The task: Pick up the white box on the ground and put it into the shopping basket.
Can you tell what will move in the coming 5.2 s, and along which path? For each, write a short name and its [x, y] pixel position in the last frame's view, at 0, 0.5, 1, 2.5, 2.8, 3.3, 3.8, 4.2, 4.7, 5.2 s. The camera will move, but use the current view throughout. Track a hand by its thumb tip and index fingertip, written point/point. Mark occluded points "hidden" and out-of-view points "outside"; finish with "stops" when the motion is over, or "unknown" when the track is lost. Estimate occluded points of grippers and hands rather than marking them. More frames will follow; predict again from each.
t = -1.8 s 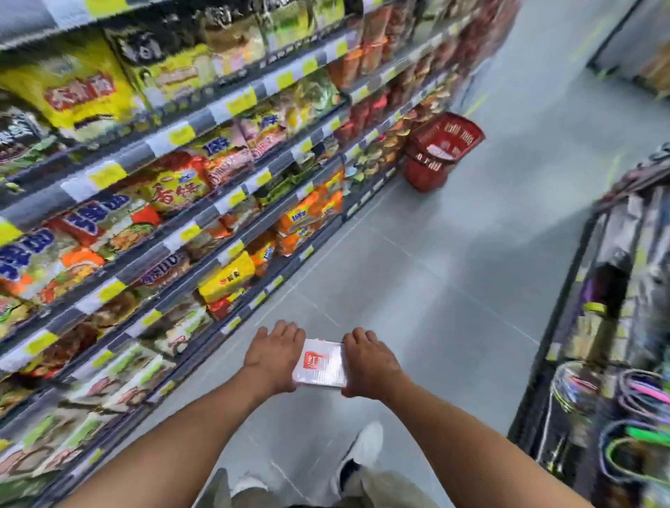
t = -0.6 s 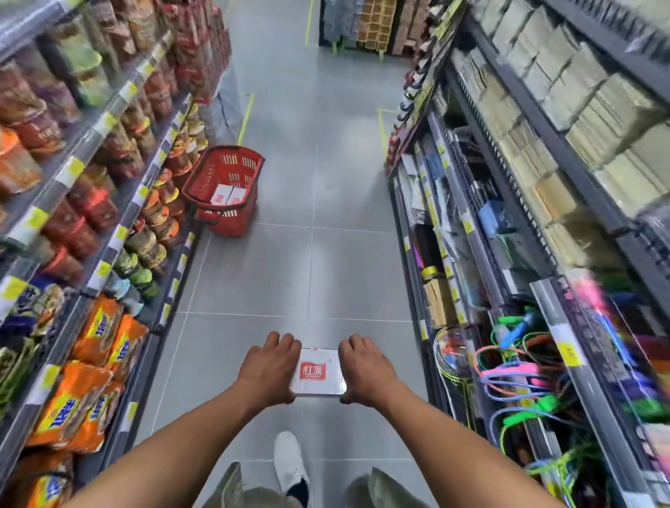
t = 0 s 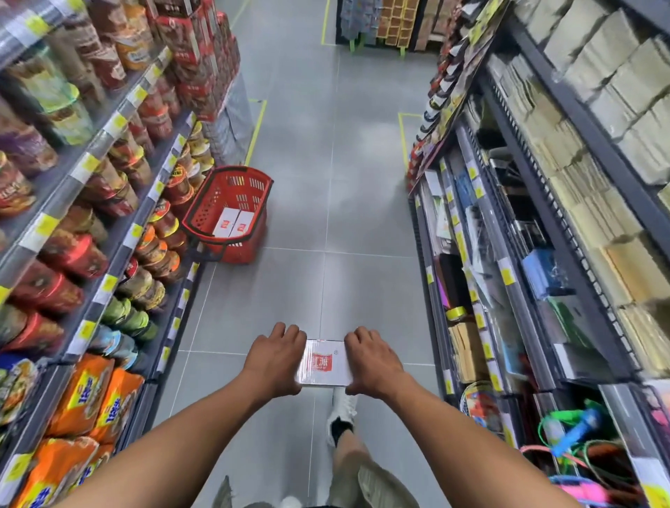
white box with red logo: [325, 362] [339, 283] [329, 223] [227, 159] [217, 171] [216, 203] stops
left hand: [297, 385]/[295, 346] [324, 288]/[316, 262] [318, 224]/[308, 204] [231, 156]/[202, 153] [217, 170]/[190, 166] [217, 203]/[196, 201] [218, 194]/[196, 189] [202, 147]/[171, 140] [191, 130]/[154, 125] [215, 164]/[182, 173]
right hand: [346, 389]/[349, 344] [360, 292]/[359, 261] [347, 227]/[343, 203] [239, 142]/[215, 136] [228, 156]/[205, 152] [226, 190]/[206, 186] [225, 182]/[205, 177] [204, 131]/[185, 122] [191, 113]/[163, 104] [200, 146]/[157, 150]

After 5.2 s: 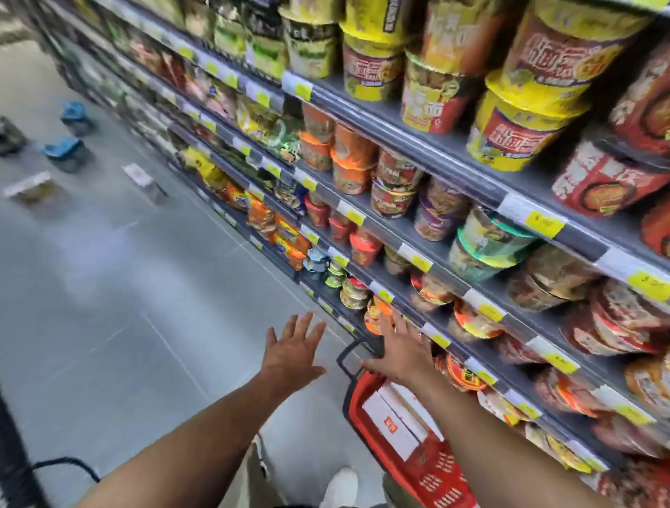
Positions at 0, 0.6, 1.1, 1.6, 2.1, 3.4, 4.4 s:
left hand: [324, 365]/[321, 316] [120, 360]/[104, 319] [42, 315]/[19, 283] outside outside [6, 88]/[18, 73] [110, 172]/[125, 161]
right hand: [359, 360]/[379, 311] [164, 329]/[186, 283] [83, 277]/[102, 240] [24, 202]/[36, 177] outside/[3, 129] [37, 88]/[63, 80] [117, 176]/[134, 169]

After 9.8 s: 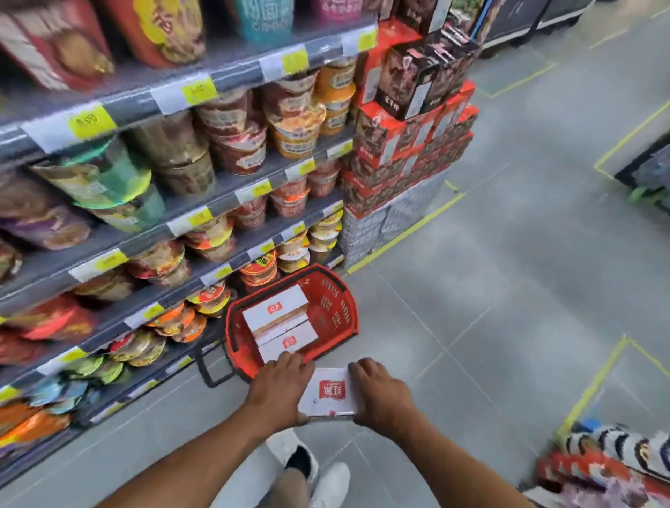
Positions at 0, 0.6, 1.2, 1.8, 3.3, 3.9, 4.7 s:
white box with red logo: [330, 392] [287, 325] [282, 328] [274, 333] [274, 333] hidden hidden
left hand: [310, 425]/[304, 376] [275, 355]/[261, 319] [274, 348]/[262, 323] [265, 335]/[252, 305] outside unknown
right hand: [349, 412]/[351, 368] [303, 327]/[292, 294] [297, 327]/[285, 307] [281, 322]/[277, 292] [67, 498]/outside outside unknown

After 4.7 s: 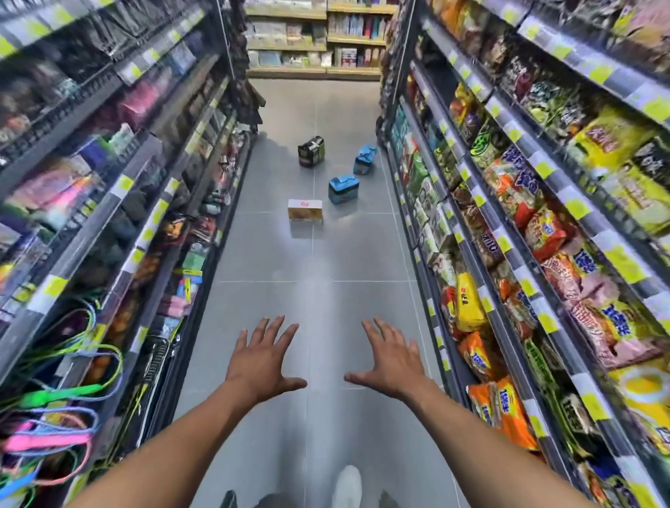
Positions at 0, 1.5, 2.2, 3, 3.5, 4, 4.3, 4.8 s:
white box with red logo: [305, 209] [305, 209] [305, 209] [306, 210] [306, 219] [303, 179] [305, 149] [331, 134]
left hand: [306, 376]/[292, 318] [284, 162]/[278, 140] [277, 137]/[276, 123] [294, 198]/[294, 187] [295, 207]/[297, 198] [291, 159]/[292, 152] [296, 122]/[296, 115] [324, 105]/[326, 98]
right hand: [346, 371]/[365, 316] [311, 155]/[321, 139] [303, 130]/[311, 118] [312, 198]/[312, 189] [308, 203]/[310, 196] [309, 160]/[309, 151] [314, 126]/[314, 119] [340, 112]/[342, 104]

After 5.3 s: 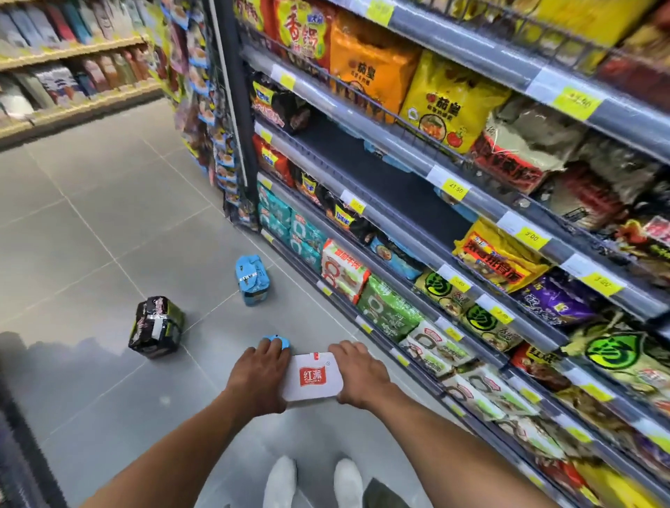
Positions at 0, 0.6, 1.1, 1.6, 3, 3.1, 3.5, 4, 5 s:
white box with red logo: [312, 377] [382, 402] outside outside outside outside outside outside hidden
left hand: [292, 398]/[287, 350] [361, 409]/[384, 367] outside outside outside outside unknown
right hand: [339, 395]/[333, 354] [403, 445]/[425, 395] outside outside unknown

